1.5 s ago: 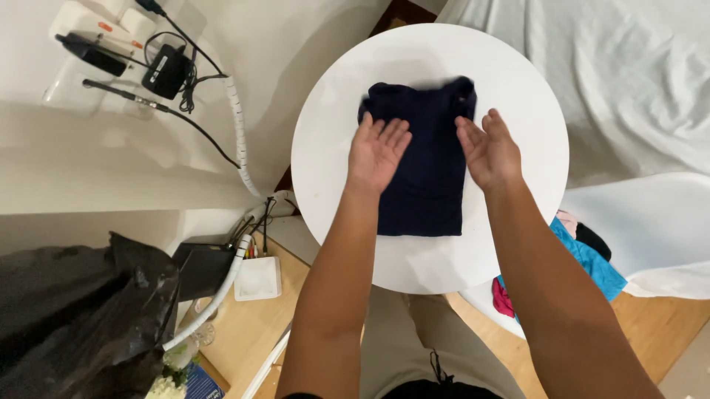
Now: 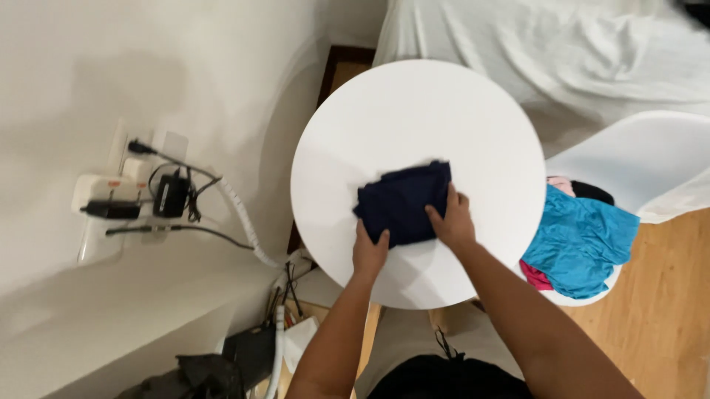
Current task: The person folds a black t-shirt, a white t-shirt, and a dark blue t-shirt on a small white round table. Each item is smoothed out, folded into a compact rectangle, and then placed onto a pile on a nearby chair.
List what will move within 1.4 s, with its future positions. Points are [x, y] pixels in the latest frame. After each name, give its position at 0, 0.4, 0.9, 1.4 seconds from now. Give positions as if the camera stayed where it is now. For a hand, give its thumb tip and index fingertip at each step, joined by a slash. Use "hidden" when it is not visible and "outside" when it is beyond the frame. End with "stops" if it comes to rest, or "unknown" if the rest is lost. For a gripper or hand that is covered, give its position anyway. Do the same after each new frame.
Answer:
dark blue t-shirt: [404, 204] [474, 271] outside outside
left hand: [387, 232]/[358, 220] [454, 269]/[421, 239] outside outside
right hand: [427, 207]/[454, 182] [512, 261]/[508, 250] outside outside

